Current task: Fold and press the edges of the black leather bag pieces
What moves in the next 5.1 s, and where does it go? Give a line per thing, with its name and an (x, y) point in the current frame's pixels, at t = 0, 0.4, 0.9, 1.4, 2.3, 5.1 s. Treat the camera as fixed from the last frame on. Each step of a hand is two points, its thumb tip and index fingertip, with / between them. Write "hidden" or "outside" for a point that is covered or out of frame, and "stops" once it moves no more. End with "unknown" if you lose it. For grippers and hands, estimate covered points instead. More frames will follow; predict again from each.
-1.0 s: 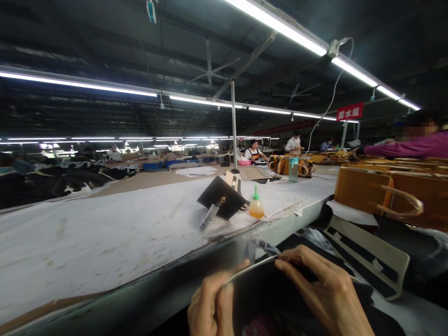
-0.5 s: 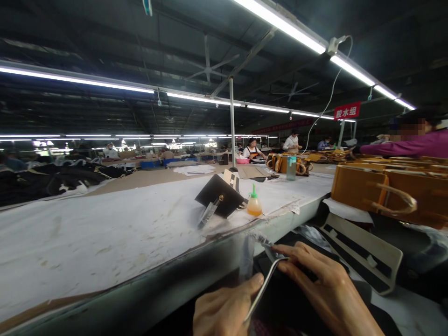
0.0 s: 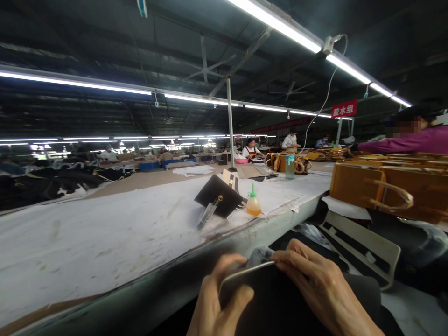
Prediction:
black leather bag panel with gold fittings: (270, 299) (256, 289) (247, 288) (255, 291) (257, 294) (278, 276)
left hand: (239, 278)/(235, 263) (227, 249)/(228, 254) (223, 247)/(231, 253) (220, 259)/(228, 259) (233, 271)/(241, 279) (248, 255)/(255, 254)
right hand: (279, 257)/(272, 264) (267, 253)/(271, 250) (255, 267)/(260, 277) (267, 254)/(274, 258) (265, 254)/(260, 261) (301, 243)/(309, 246)

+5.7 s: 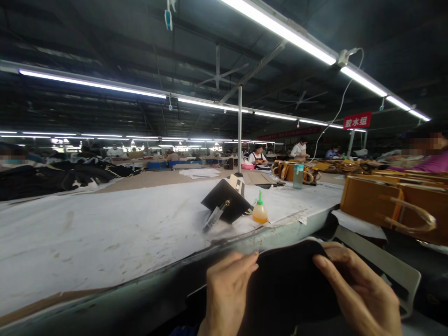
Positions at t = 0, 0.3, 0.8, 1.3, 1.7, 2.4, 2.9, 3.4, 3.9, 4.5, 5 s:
black leather bag panel with gold fittings: (287, 287) (295, 290) (295, 294) (297, 302) (301, 309) (293, 301) (261, 307) (263, 296) (270, 299) (322, 280) hidden
left hand: (255, 263)/(265, 259) (262, 271)/(278, 263) (268, 275)/(286, 266) (273, 280)/(287, 281) (275, 286)/(282, 290) (271, 263)/(281, 273) (241, 235)/(254, 278) (252, 262)/(256, 258) (239, 259)/(242, 262) unknown
right hand: (315, 259)/(321, 265) (313, 252)/(319, 262) (306, 258)/(314, 271) (305, 265)/(312, 278) (310, 275)/(321, 293) (292, 290)/(302, 276) (296, 292)/(279, 261) (289, 274)/(294, 292) (285, 295)/(289, 285) (441, 318)/(415, 303) outside/(424, 234)

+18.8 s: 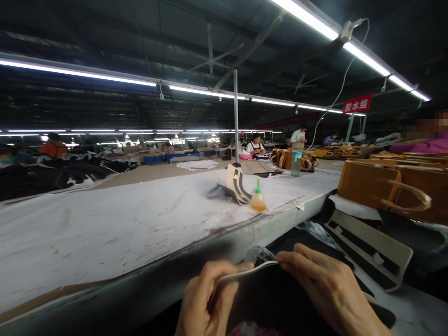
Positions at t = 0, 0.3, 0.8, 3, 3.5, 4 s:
black leather bag panel with gold fittings: (262, 294) (256, 290) (257, 289) (281, 277) (294, 281) (289, 280)
right hand: (288, 261)/(277, 265) (280, 268)/(269, 267) (279, 269)/(264, 256) unknown

